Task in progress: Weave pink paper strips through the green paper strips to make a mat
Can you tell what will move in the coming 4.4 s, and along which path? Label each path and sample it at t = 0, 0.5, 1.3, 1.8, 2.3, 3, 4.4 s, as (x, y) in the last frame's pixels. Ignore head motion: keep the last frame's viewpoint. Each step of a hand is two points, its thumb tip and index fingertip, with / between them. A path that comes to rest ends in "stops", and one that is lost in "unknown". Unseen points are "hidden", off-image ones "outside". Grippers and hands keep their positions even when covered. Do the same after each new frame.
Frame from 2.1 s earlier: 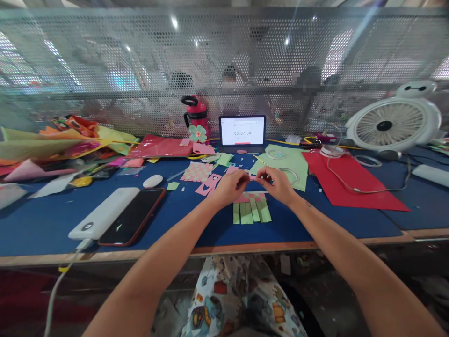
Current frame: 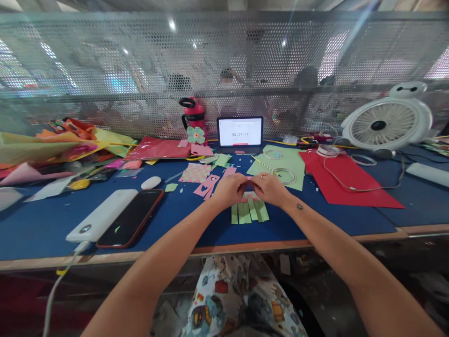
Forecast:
thin white tape roll: hidden (232, 175) (200, 189) stops
green paper strip: (253, 211) (253, 211) (253, 211) (253, 211) (253, 211) (253, 211) (251, 187)
left hand: (245, 184)/(246, 188) (247, 187)/(246, 191) (219, 185)/(224, 170) (233, 174)/(231, 176) (247, 183)/(246, 184) (244, 179)/(241, 181) (244, 198)/(247, 199)
right hand: (253, 184)/(251, 186) (253, 184)/(251, 189) (260, 175)/(246, 179) (258, 178)/(245, 182) (255, 181)/(241, 187) (255, 192)/(246, 180) (254, 193)/(255, 196)

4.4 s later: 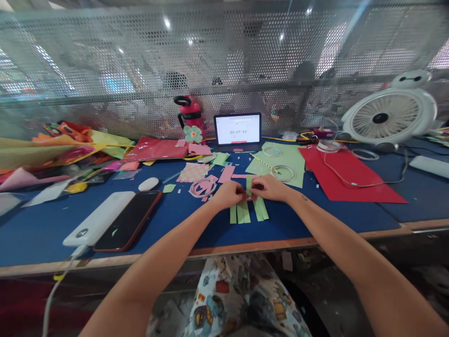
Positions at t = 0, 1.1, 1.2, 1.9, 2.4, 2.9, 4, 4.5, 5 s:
green paper strip: (249, 185) (250, 186) (249, 186) (250, 186) (252, 189) (249, 186) (252, 195) (253, 191) (255, 191)

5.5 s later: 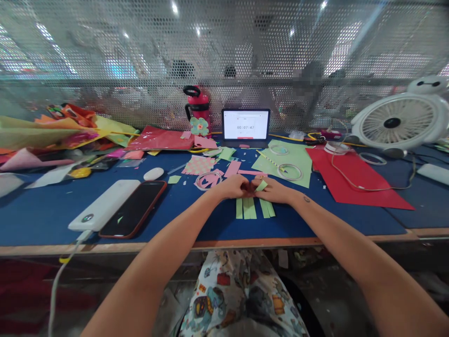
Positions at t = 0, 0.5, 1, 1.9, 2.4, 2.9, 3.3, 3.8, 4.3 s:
green paper strip: (262, 186) (263, 187) (263, 187) (263, 186) (264, 187) (263, 187) (263, 186) (256, 179) (256, 181)
left hand: (251, 197)/(251, 196) (250, 196)/(249, 196) (251, 196)/(251, 196) (252, 197)/(250, 196) (252, 196)/(251, 195) (250, 196)/(250, 196) (251, 196)/(249, 196) (252, 195)/(249, 194) (253, 188)/(252, 187)
right hand: (255, 192)/(257, 193) (254, 194)/(255, 194) (255, 193)/(256, 194) (255, 193)/(259, 193) (256, 194)/(259, 194) (256, 192)/(261, 193) (258, 192)/(260, 193) (257, 190)/(260, 185) (260, 190)/(259, 189)

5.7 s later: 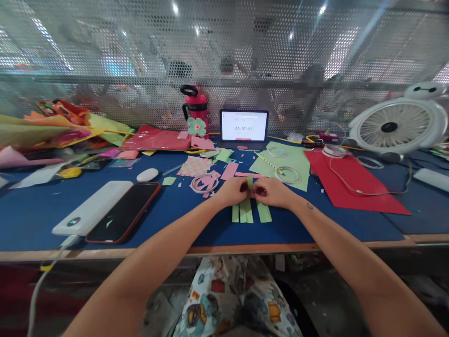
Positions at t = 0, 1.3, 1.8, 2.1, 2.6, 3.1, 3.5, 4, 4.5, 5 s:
green paper strip: (250, 184) (260, 208) (254, 213) stops
right hand: (257, 195)/(257, 196) (256, 192)/(257, 192) (254, 197)/(256, 194) (253, 205)/(257, 194) (257, 191)/(256, 192) (261, 207)/(252, 203) (261, 207)/(254, 206) (262, 202)/(250, 199) (261, 200)/(252, 201) (249, 207)/(249, 192)

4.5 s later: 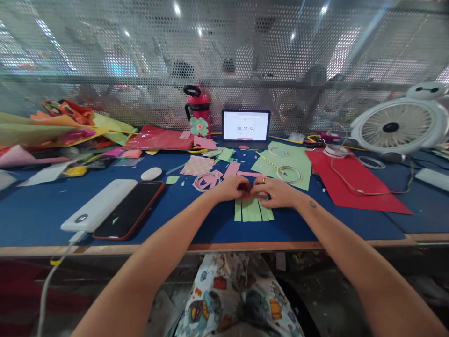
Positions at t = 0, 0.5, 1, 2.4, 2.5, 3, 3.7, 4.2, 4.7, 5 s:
left hand: (246, 196)/(250, 194) (244, 195)/(251, 194) (256, 196)/(250, 192) (245, 170)/(242, 178) (244, 169)/(240, 176) (237, 172)/(235, 174) (243, 188)/(239, 187) (239, 176)/(233, 178) (224, 163)/(226, 159) (214, 163)/(213, 163)
right hand: (263, 199)/(254, 199) (251, 206)/(251, 190) (254, 210)/(249, 188) (278, 178)/(270, 167) (278, 179)/(270, 168) (267, 176)/(267, 175) (263, 187)/(262, 187) (255, 199)/(258, 196) (256, 199)/(257, 196) (258, 192)/(258, 193)

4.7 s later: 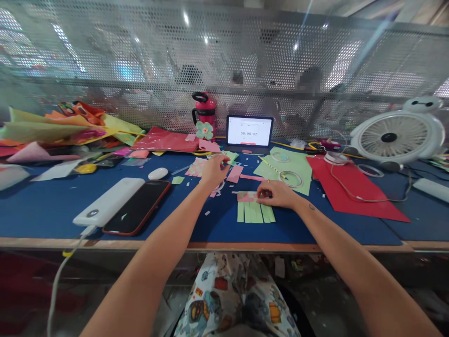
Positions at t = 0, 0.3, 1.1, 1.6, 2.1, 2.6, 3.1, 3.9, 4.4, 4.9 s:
thin white tape roll: (215, 183) (211, 182) (241, 171) hidden hidden hidden (247, 170) (213, 181) stops
left hand: (228, 166)/(230, 162) (218, 165)/(218, 166) (243, 182)/(243, 182) (250, 186)/(253, 182) (248, 186)/(251, 188) (251, 187)/(252, 190) (253, 184)/(252, 186) (248, 174)/(247, 173) (254, 181)/(252, 185) (249, 176)/(245, 176)
right hand: (259, 201)/(259, 198) (260, 195)/(260, 195) (256, 185)/(255, 180) (259, 188)/(256, 188) (257, 188)/(258, 182) (257, 190)/(256, 193) (260, 183)/(261, 191) (263, 179)/(249, 183) (260, 183)/(247, 186) (254, 200)/(251, 193)

